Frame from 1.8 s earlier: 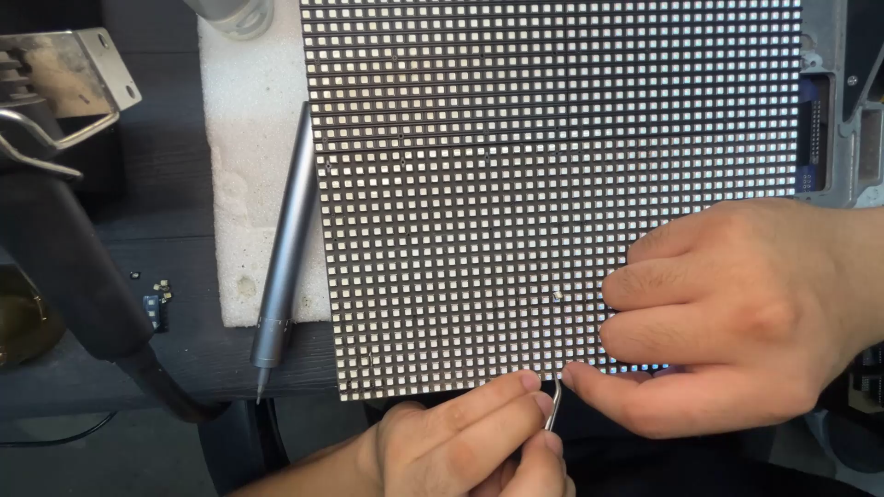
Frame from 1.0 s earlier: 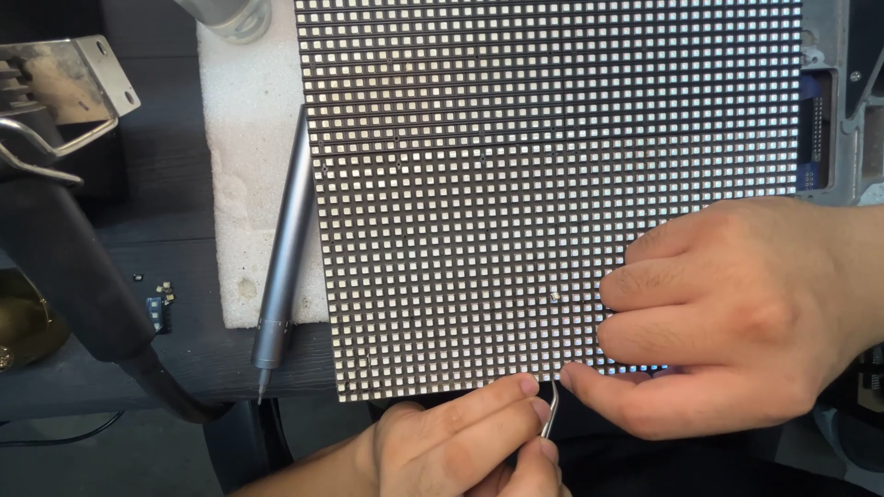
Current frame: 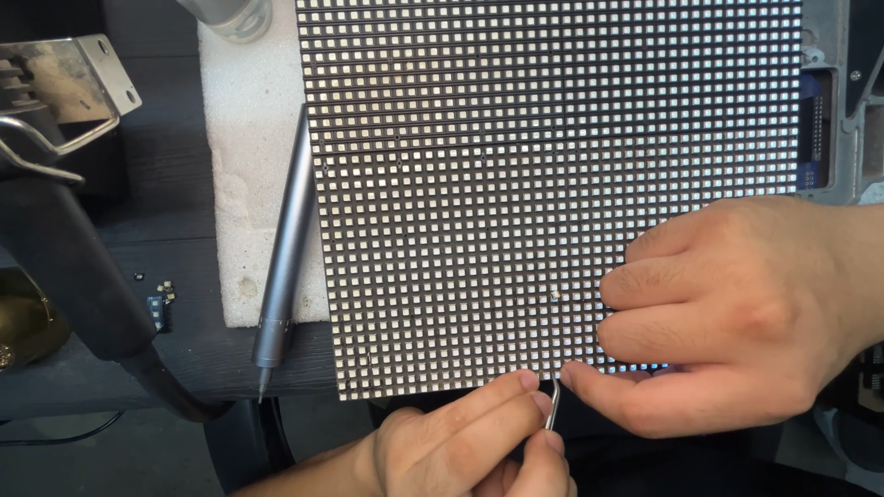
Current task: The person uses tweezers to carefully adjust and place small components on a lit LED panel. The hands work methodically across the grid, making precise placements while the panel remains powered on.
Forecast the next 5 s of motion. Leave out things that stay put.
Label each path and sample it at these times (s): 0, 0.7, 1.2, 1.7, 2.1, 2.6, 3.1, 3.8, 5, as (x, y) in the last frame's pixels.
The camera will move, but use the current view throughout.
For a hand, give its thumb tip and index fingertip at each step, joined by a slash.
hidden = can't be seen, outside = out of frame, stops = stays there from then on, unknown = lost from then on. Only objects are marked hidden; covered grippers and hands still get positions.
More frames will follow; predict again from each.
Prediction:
left hand: (558, 444)/(554, 437) (559, 448)/(549, 446) (557, 450)/(551, 444) (562, 454)/(552, 438) (564, 458)/(551, 440) (549, 442)/(549, 447) (567, 455)/(557, 433) (557, 454)/(549, 438) (564, 463)/(554, 427)

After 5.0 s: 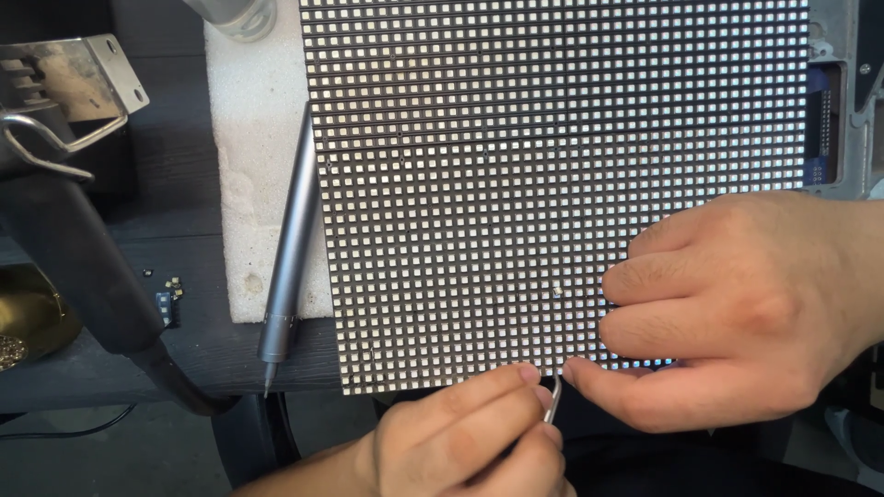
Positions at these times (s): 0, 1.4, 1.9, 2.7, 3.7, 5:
left hand: (565, 459)/(555, 423) (557, 438)/(544, 434) (561, 449)/(543, 428) (561, 439)/(544, 434) (570, 452)/(556, 429) (563, 445)/(550, 430)
right hand: (591, 363)/(596, 363) (595, 362)/(603, 364) (594, 360)/(602, 363) (591, 360)/(604, 363) (601, 364)/(606, 364) (618, 355)/(604, 352)

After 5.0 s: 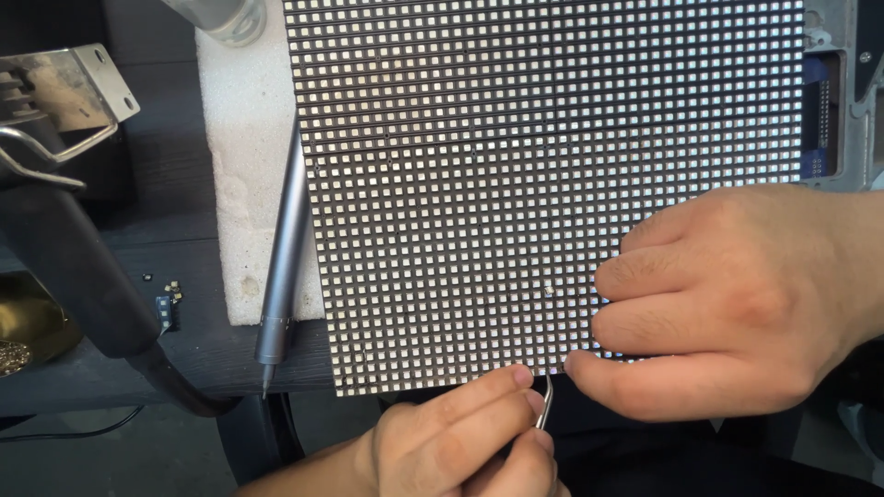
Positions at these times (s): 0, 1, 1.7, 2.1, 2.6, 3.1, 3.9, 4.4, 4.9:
curved metal tweezers: (544, 407) (544, 407) (546, 404) (546, 408) (597, 418) (665, 496) (582, 417) (580, 412) (578, 409)
left hand: (551, 447)/(540, 431) (551, 443)/(539, 432) (554, 451)/(542, 429) (552, 453)/(533, 438) (580, 489)/(575, 455) outside (567, 443)/(580, 448) (583, 452)/(579, 438) (583, 451)/(576, 436)
right hand: (605, 356)/(593, 353) (598, 356)/(618, 349) (593, 370)/(622, 352) (605, 368)/(636, 353) (606, 306)/(616, 279) (656, 467)/(670, 427) (618, 277)/(630, 241) (599, 279)/(608, 232) (600, 276)/(615, 235)

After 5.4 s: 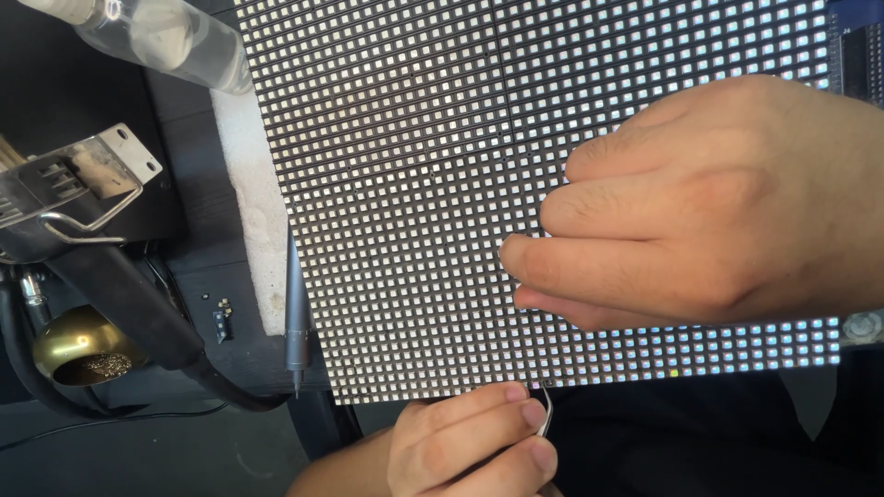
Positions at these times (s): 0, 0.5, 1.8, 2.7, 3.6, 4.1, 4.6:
left hand: (548, 466)/(535, 443) (550, 461)/(537, 440) (545, 479)/(551, 443) (538, 479)/(539, 443) (535, 482)/(537, 445) (530, 493)/(537, 448) (539, 485)/(539, 443)

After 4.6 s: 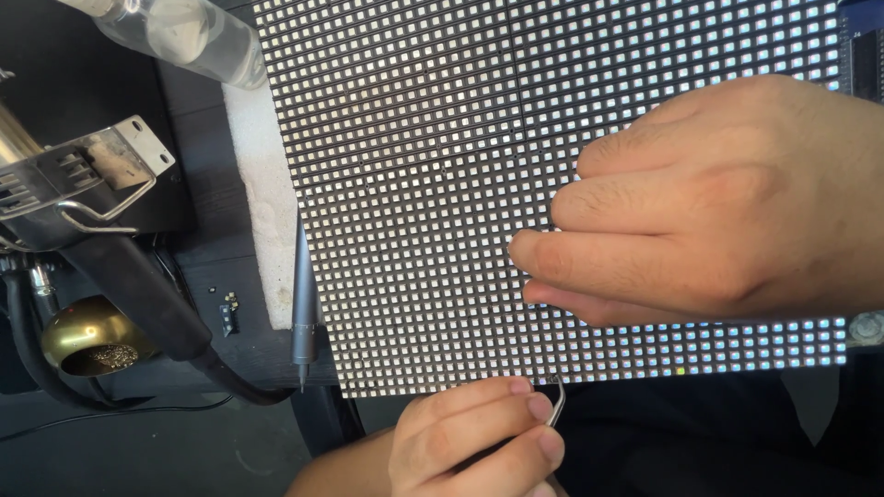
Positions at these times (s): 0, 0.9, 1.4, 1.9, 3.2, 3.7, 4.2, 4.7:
left hand: (551, 477)/(550, 438) (546, 482)/(545, 440) (549, 476)/(555, 440) (539, 481)/(545, 440) (509, 457)/(522, 440) (513, 452)/(514, 465) (522, 443)/(518, 473) (526, 452)/(521, 471)

